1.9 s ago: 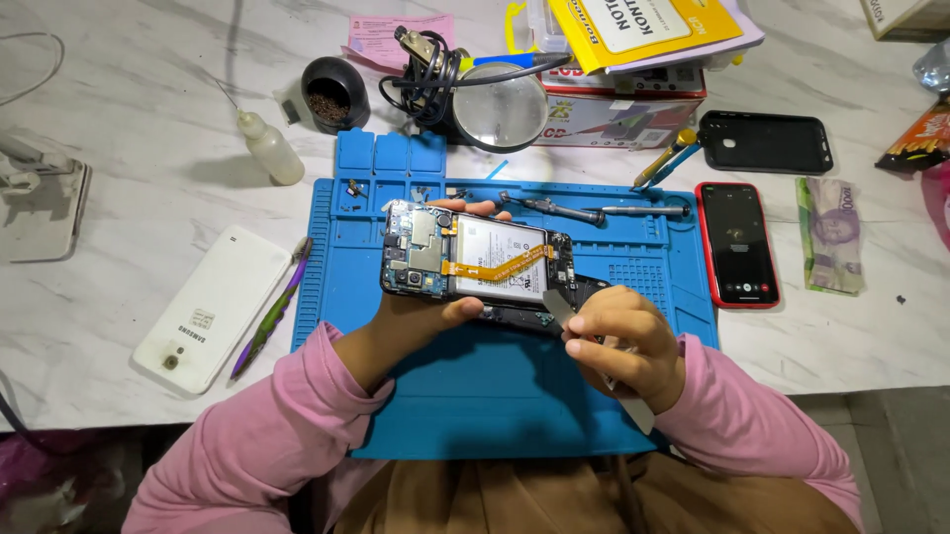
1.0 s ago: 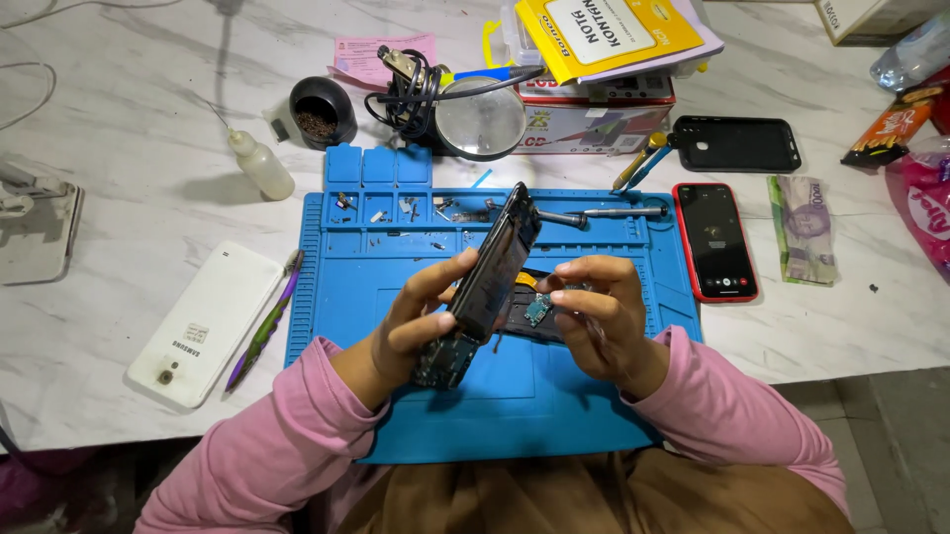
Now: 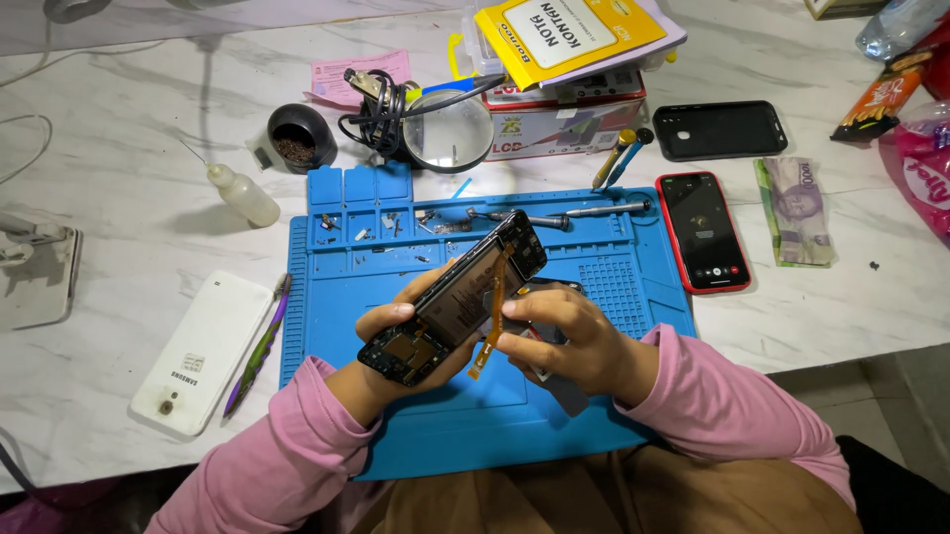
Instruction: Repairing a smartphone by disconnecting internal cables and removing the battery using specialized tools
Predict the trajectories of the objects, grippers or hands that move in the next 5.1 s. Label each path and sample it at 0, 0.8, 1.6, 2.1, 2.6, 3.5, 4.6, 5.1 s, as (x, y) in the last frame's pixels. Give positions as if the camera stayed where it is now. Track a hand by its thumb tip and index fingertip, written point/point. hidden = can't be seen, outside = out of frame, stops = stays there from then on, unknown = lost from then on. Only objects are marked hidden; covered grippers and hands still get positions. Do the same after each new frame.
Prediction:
opened smartphone with exposed battery: (454, 298) (450, 297) (449, 293) (438, 275) (433, 254) (446, 257) (446, 274) (449, 264)
flat metal pry tool: (546, 363) (592, 297) (586, 313) (589, 320) (587, 277) (578, 273) (585, 298) (579, 278)
orange flex cable: (497, 304) (517, 255) (510, 239) (492, 219) (454, 253) (463, 268) (467, 288) (472, 279)
left hand: (472, 342)/(439, 295) (480, 345)/(437, 292) (470, 333)/(408, 308) (463, 314)/(410, 275) (453, 290)/(387, 223) (426, 311)/(420, 302) (435, 309)/(439, 297) (447, 311)/(460, 301)
right hand: (515, 353)/(498, 344) (586, 301)/(560, 254) (580, 319)/(560, 274) (578, 327)/(556, 292) (590, 285)/(566, 253) (541, 259)/(533, 251) (547, 284)/(537, 275) (541, 265)/(540, 254)

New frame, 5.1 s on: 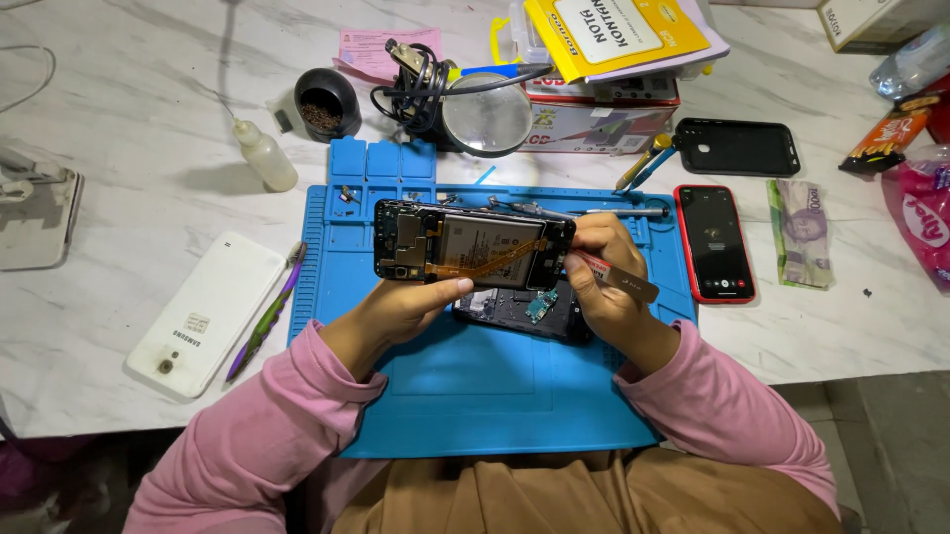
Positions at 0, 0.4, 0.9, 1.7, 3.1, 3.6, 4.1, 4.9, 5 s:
opened smartphone with exposed battery: (473, 246) (473, 247) (466, 244) (463, 247) (465, 249) (451, 234) (459, 247) (364, 182) (367, 183)
flat metal pry tool: (606, 271) (605, 271) (651, 247) (616, 245) (630, 257) (600, 253) (580, 273) (580, 245) (574, 249)
left hand: (462, 294)/(477, 285) (472, 290)/(485, 269) (448, 270)/(459, 247) (444, 271)/(461, 260) (444, 270)/(464, 247) (447, 268)/(449, 229) (482, 257)/(474, 241) (369, 196)/(333, 162) (375, 196)/(336, 158)
right hand: (569, 255)/(568, 245) (569, 254)/(568, 244) (638, 243)/(642, 233) (602, 246)/(602, 237) (610, 256)/(614, 250) (586, 247)/(567, 239) (532, 261)/(538, 239) (533, 250)/(541, 237) (529, 252)/(536, 238)

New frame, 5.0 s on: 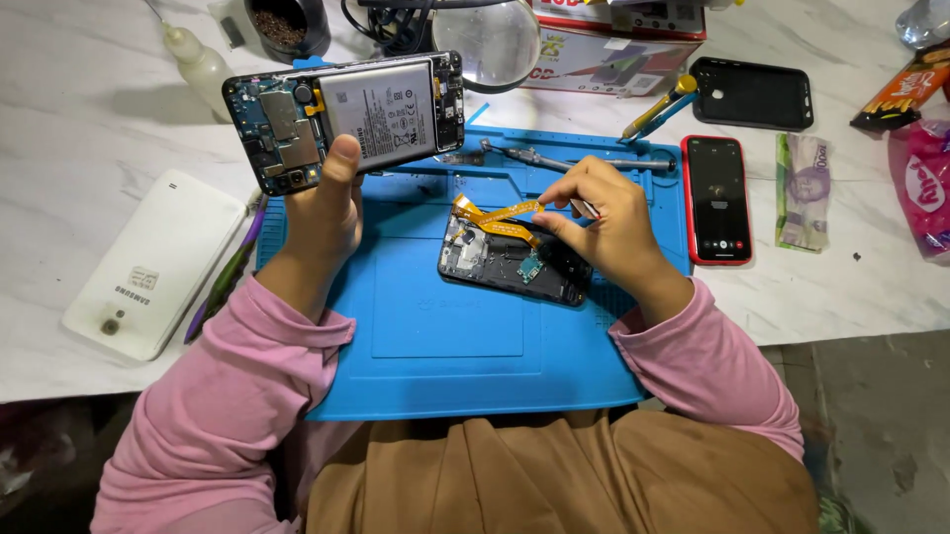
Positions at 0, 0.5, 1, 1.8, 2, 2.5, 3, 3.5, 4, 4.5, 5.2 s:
opened smartphone with exposed battery: (346, 120) (359, 124) (415, 158) (416, 158) (414, 153) (412, 152) (409, 150) (449, 192) (465, 244) (447, 254) (478, 206)
flat metal pry tool: (583, 209) (557, 247) (523, 248) (497, 244) (504, 244) (509, 250) (533, 272) (580, 249) (572, 239) (564, 229) (592, 174)
orange flex cable: (502, 214) (498, 223) (496, 252) (466, 245) (458, 243) (443, 244) (520, 310) stops
left hand: (356, 137)/(306, 86) (340, 136)/(347, 104) (383, 175)/(399, 140) (394, 178)/(400, 138) (391, 172)/(399, 135) (394, 172)/(400, 134) (391, 168)/(395, 124) (415, 239)/(404, 245) (450, 292)/(465, 282) (429, 218)/(498, 176) (402, 145)/(523, 141)
right hand: (532, 210)/(542, 196) (529, 254)/(535, 241) (526, 230)/(514, 231) (493, 240)/(515, 244) (501, 237)/(521, 247) (490, 246)/(508, 246) (524, 244)/(520, 257) (544, 249)/(550, 229) (532, 322)/(529, 304) (606, 222)/(564, 238) (642, 135)/(580, 151)

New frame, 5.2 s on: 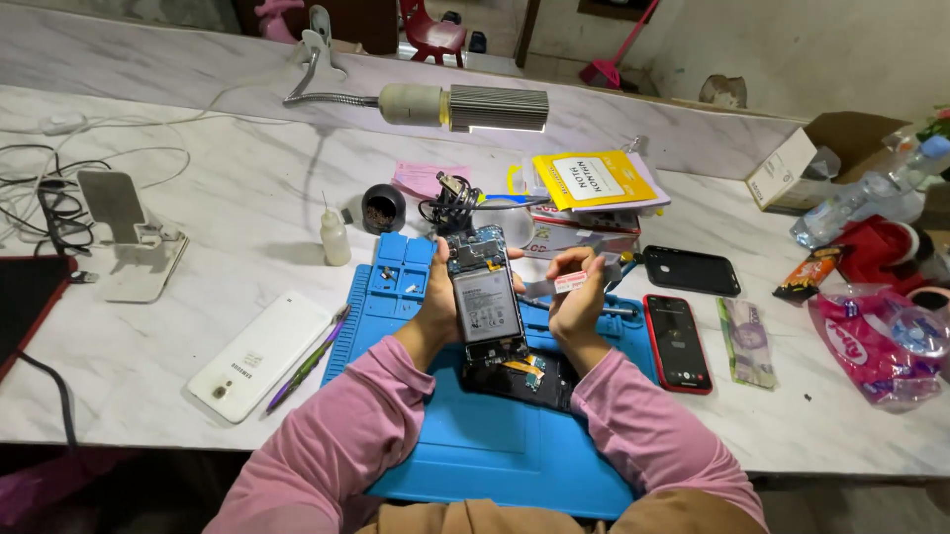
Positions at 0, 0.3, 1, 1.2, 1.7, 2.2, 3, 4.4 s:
opened smartphone with exposed battery: (484, 294) (478, 274) (459, 266) (450, 258) (446, 263) (444, 265) (442, 262) (458, 280)
flat metal pry tool: (572, 280) (586, 260) (533, 352) (520, 367) (512, 359) (522, 374) (516, 341) (572, 333)
left hand: (434, 244)/(521, 251) (413, 217)/(520, 228) (388, 231)/(506, 215) (386, 233)/(489, 207) (371, 217)/(479, 203) (367, 203)/(480, 183) (378, 220)/(461, 184) (395, 212)/(499, 223)
right hand: (608, 256)/(563, 263) (617, 254)/(579, 236) (503, 330)/(501, 325) (487, 347)/(484, 344) (492, 347)/(487, 349) (491, 365)/(504, 362) (496, 338)/(501, 334) (576, 334)/(584, 320)

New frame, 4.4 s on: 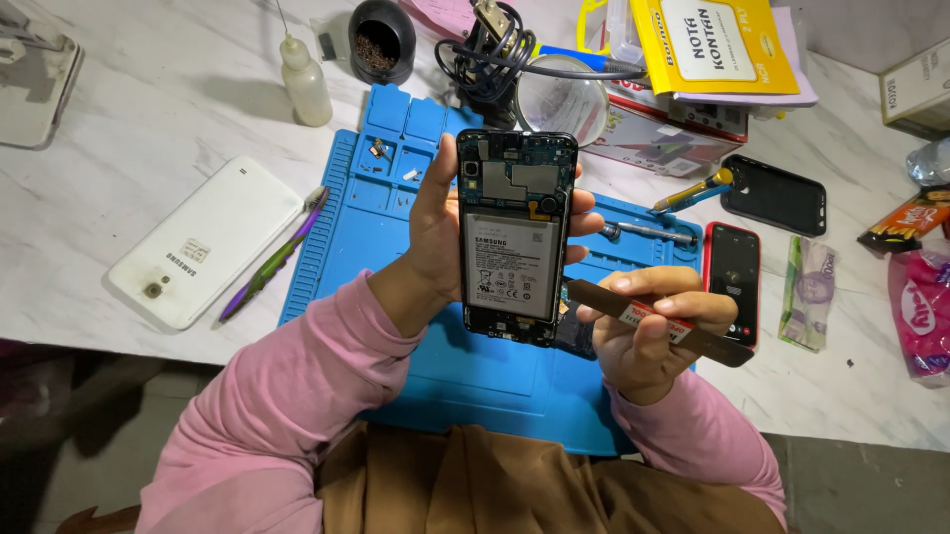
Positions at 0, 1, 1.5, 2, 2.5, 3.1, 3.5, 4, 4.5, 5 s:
opened smartphone with exposed battery: (514, 237) (521, 232) (525, 240) (533, 249) (565, 267) (575, 271) (567, 270) (516, 231) (516, 229) (504, 221)
flat metal pry tool: (655, 322) (633, 305) (633, 309) (636, 310) (632, 337) (634, 337) (641, 333) (633, 314) stops
left hand: (442, 140)/(576, 169) (454, 166)/(588, 191) (458, 173)/(596, 204) (487, 217)/(599, 205) (537, 272)/(619, 235) (544, 292)/(619, 242) (536, 258)/(623, 243) (448, 161)/(570, 163) (445, 158)/(568, 156) (424, 149)/(556, 150)
right hand: (662, 326)/(670, 307) (612, 298)/(646, 293) (605, 299)/(637, 296) (619, 303)/(641, 300) (610, 329)/(634, 337) (612, 327)/(636, 330) (618, 326)/(643, 326) (622, 309)/(626, 296) (620, 303)/(619, 288) (614, 300)/(617, 293)

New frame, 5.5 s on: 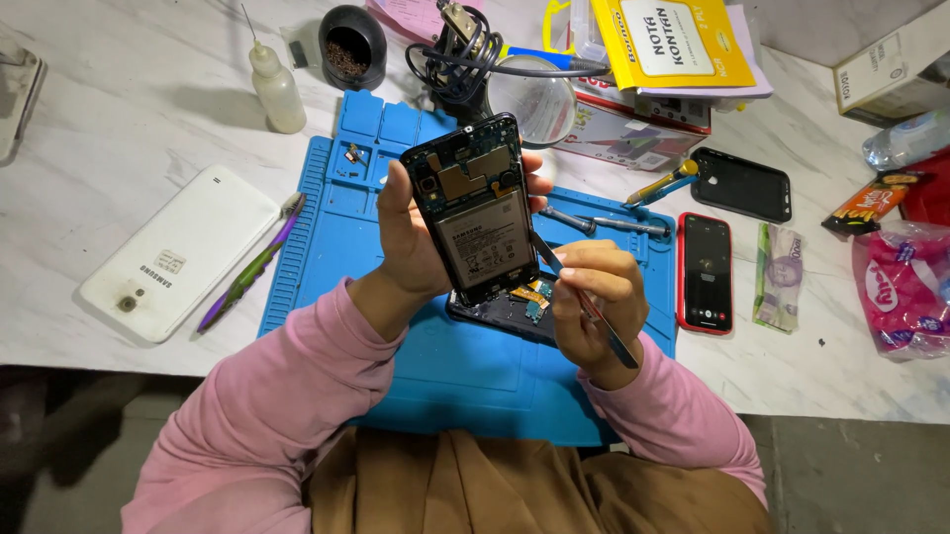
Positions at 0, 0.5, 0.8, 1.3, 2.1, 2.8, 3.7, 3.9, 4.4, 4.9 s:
flat metal pry tool: (583, 300) (578, 287) (594, 274) (611, 278) (629, 376) (621, 298) (591, 256) (603, 238) (603, 250) (580, 294)
left hand: (394, 164)/(521, 150) (413, 186)/(527, 158) (409, 161)/(537, 159) (418, 155)/(540, 164) (401, 131)/(521, 151) (391, 137)/(527, 153) (422, 139)/(534, 153) (410, 125)/(526, 150) (408, 124)/(522, 139) (405, 134)/(512, 149)
right hand: (564, 285)/(568, 279) (558, 266)/(559, 264) (566, 258)/(569, 253) (559, 249)/(558, 244) (590, 322)/(603, 334) (562, 273)/(580, 271) (535, 242)/(544, 239) (549, 239)/(558, 235) (548, 240)/(555, 233) (522, 274)/(539, 269)

